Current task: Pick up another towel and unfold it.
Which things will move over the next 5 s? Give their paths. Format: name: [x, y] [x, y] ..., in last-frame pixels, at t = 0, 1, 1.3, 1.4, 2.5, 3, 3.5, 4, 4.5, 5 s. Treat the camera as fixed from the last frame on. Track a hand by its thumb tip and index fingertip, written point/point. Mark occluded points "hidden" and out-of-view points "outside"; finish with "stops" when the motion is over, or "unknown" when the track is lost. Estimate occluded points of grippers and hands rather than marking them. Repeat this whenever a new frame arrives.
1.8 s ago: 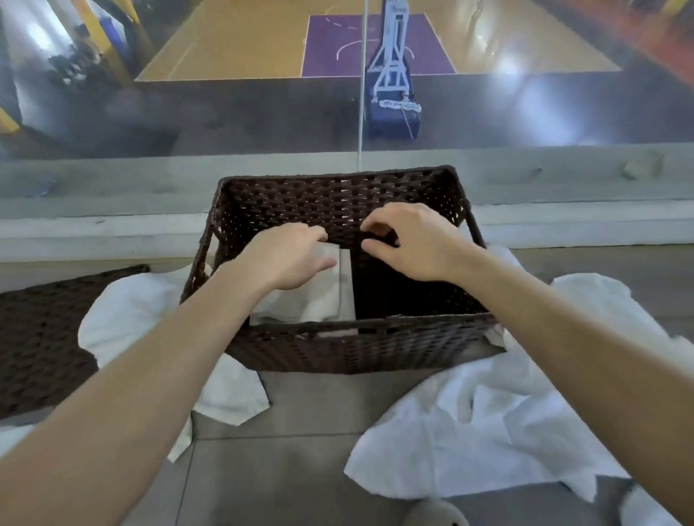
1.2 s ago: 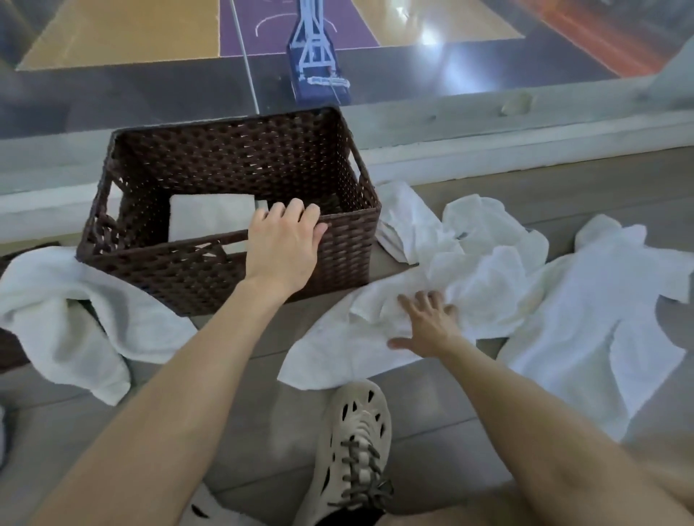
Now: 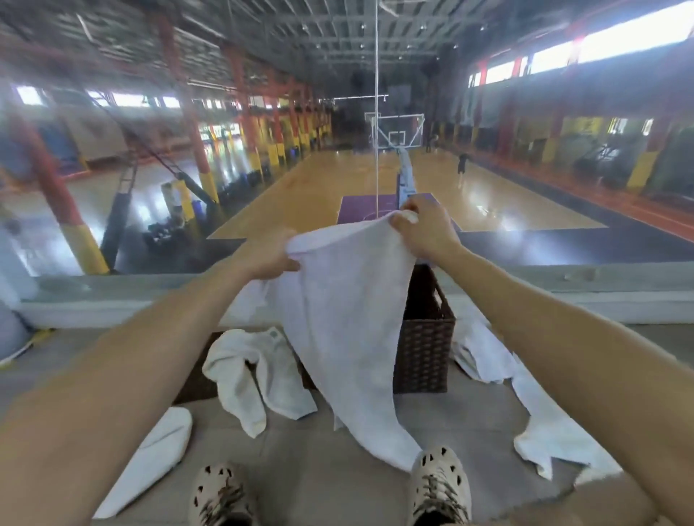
white towel: [349, 314] [302, 332] [313, 350] [342, 365] [330, 398] [330, 395] [352, 386] [368, 380] [350, 361] [359, 367]
left hand: [307, 268]/[301, 258] [253, 210]/[260, 220] [297, 319]/[284, 269] [317, 331]/[314, 324] [247, 331]/[258, 331] [307, 332]/[316, 326] [337, 325]/[329, 328] [336, 351]/[315, 357] [301, 307]/[286, 316] [280, 334]/[259, 341]
right hand: [394, 215]/[401, 219] [340, 297]/[350, 299] [320, 283]/[325, 288] [314, 311]/[321, 320] [330, 343]/[350, 335] [324, 294]/[343, 300] [353, 313]/[360, 305] [358, 289]/[356, 283] [394, 280]/[394, 286] [405, 286]/[401, 291]

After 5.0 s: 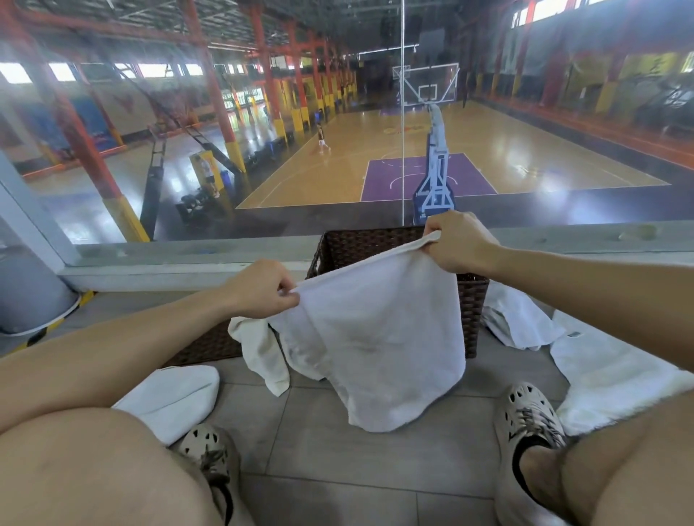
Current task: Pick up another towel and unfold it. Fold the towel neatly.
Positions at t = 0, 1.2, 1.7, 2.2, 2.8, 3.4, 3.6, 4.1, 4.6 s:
white towel: [380, 331] [359, 331] [369, 344] [360, 331] [338, 343] [327, 326] [324, 319] [340, 366] [375, 438]
left hand: [296, 296]/[275, 303] [290, 255]/[267, 265] [303, 272]/[291, 277] [366, 279]/[347, 279] [327, 279]/[337, 271] [299, 309]/[294, 305] [303, 341]/[300, 323] [289, 319]/[283, 326] [377, 444]/[376, 413]
right hand: [432, 243]/[427, 249] [359, 280]/[404, 262] [393, 260]/[415, 270] [398, 253]/[379, 267] [346, 309]/[371, 235] [313, 261]/[323, 264] [331, 239]/[342, 247] [427, 334]/[426, 341] [440, 427]/[461, 434]

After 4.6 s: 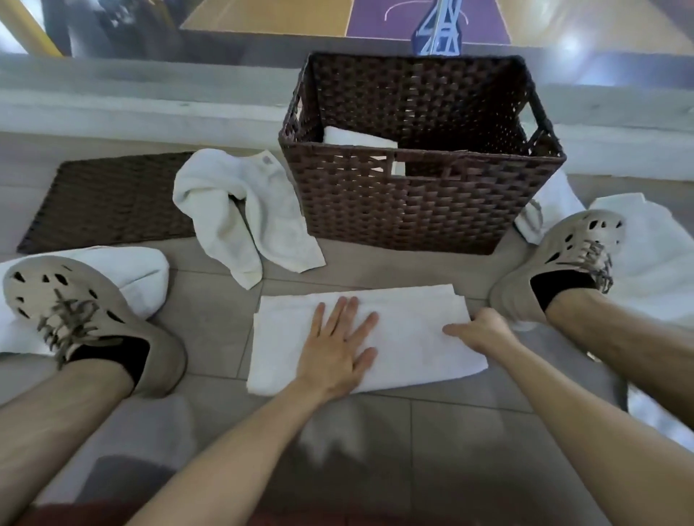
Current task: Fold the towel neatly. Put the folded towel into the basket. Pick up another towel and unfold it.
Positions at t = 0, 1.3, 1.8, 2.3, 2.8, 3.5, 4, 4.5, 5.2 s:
white towel: [367, 338] [298, 321] [361, 201] outside [368, 145] [351, 163] [355, 129] stops
off-white towel with label: [247, 212] [247, 212] [247, 212] [247, 212] [247, 212] [247, 212] [247, 212] [243, 180] [217, 98]
left hand: [369, 347]/[370, 313] [311, 358]/[315, 333] [306, 142]/[310, 141] [370, 21]/outside [338, 154]/[347, 103] [326, 160]/[329, 130] [239, 108]/[239, 107] [232, 155]/[228, 162] outside
right hand: [443, 331]/[464, 339] [325, 317]/[336, 337] [508, 144]/[406, 170] outside [390, 153]/[386, 145] [359, 175]/[365, 141] [335, 97]/[335, 90] [327, 121]/[329, 120] [322, 135]/[349, 149]

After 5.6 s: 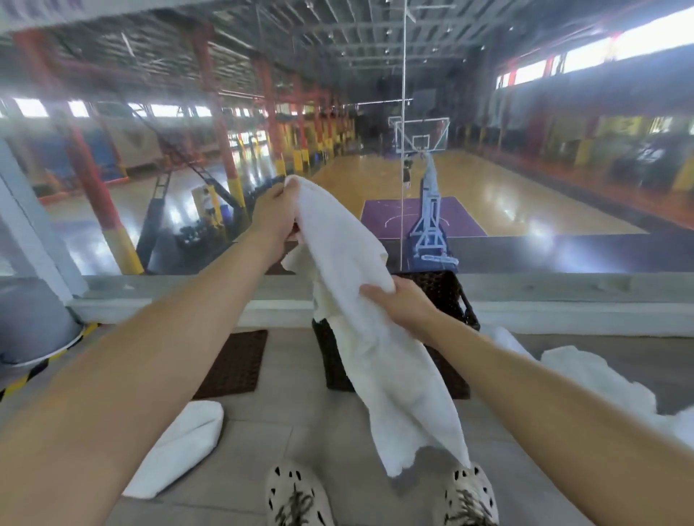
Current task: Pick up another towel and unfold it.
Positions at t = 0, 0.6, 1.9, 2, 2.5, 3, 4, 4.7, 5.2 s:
off-white towel with label: [369, 325] [421, 320] [354, 408] [362, 404] [411, 381] [417, 385] [476, 384] [437, 383] [418, 386]
left hand: [303, 184]/[311, 188] [359, 250]/[371, 252] [355, 293]/[341, 309] [340, 302]/[343, 303] [399, 318]/[383, 306] [358, 342]/[340, 348] [409, 336]/[408, 328] [362, 324]/[357, 319] [320, 324]/[303, 324]
right hand: [358, 286]/[363, 289] [405, 236]/[430, 251] [396, 350]/[399, 345] [388, 343]/[396, 340] [399, 288]/[409, 291] [417, 295]/[428, 296] [433, 297]/[435, 296] [459, 332]/[477, 329] [455, 349]/[479, 342]

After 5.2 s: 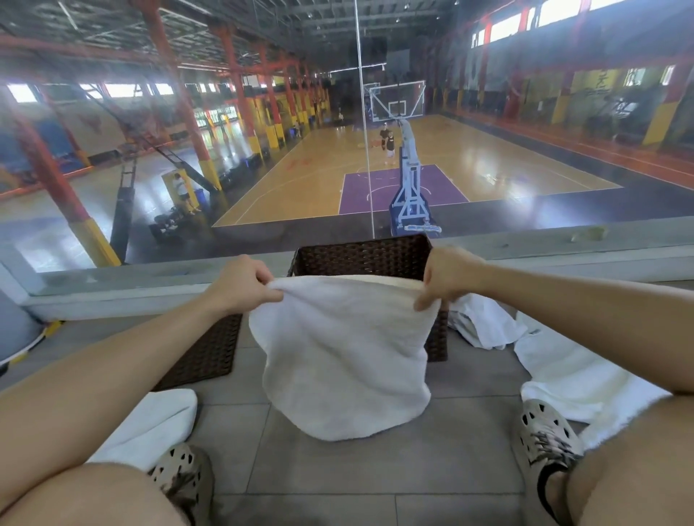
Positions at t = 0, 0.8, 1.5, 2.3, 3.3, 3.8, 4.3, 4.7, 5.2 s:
off-white towel with label: [347, 352] [330, 329] [314, 337] [335, 325] [360, 338] [373, 344] [354, 354] [353, 354] [342, 299]
left hand: [278, 298]/[260, 300] [262, 280]/[247, 278] [306, 241]/[305, 241] [287, 262]/[281, 254] [347, 297]/[342, 279] [339, 290]/[342, 287] [333, 281]/[331, 280] [344, 269]/[340, 265] [317, 361]/[319, 321]
right hand: [420, 311]/[443, 302] [415, 249]/[434, 268] [357, 309]/[375, 258] [400, 263]/[398, 270] [389, 266]/[371, 285] [394, 266]/[393, 296] [396, 276]/[399, 289] [348, 309]/[360, 285] [340, 220]/[354, 221]

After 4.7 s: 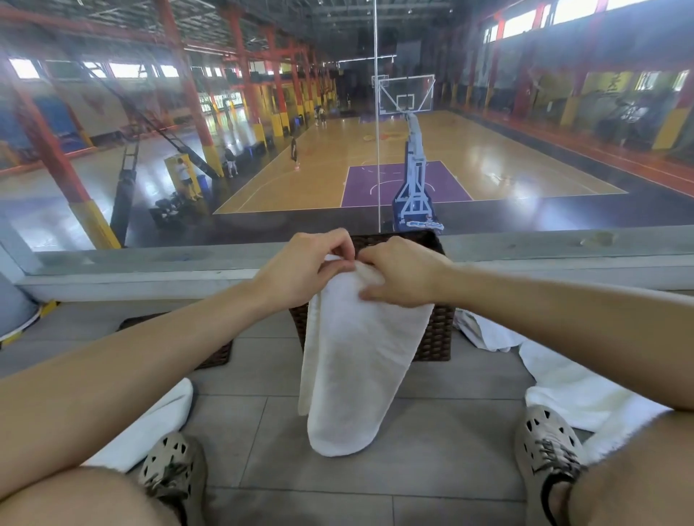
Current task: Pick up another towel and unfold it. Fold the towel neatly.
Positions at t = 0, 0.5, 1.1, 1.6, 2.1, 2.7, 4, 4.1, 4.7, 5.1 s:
off-white towel with label: [358, 352] [349, 295] [343, 354] [359, 458] [358, 451] [357, 443] [320, 431] [315, 430] [337, 378] [359, 276]
left hand: [352, 263]/[348, 259] [319, 358]/[323, 316] [232, 384]/[258, 375] [305, 425]/[302, 397] [295, 405]/[290, 409] [337, 447]/[330, 414] [300, 431]/[287, 399] [322, 487]/[325, 440] [314, 339]/[314, 339] [319, 232]/[321, 240]
right hand: [355, 306]/[368, 280] [351, 210]/[367, 212] [421, 295]/[418, 299] [409, 427]/[418, 399] [420, 405]/[421, 402] [419, 438]/[451, 442] [342, 434]/[360, 445] [342, 432]/[360, 442] [410, 325]/[378, 338] [377, 263]/[379, 258]

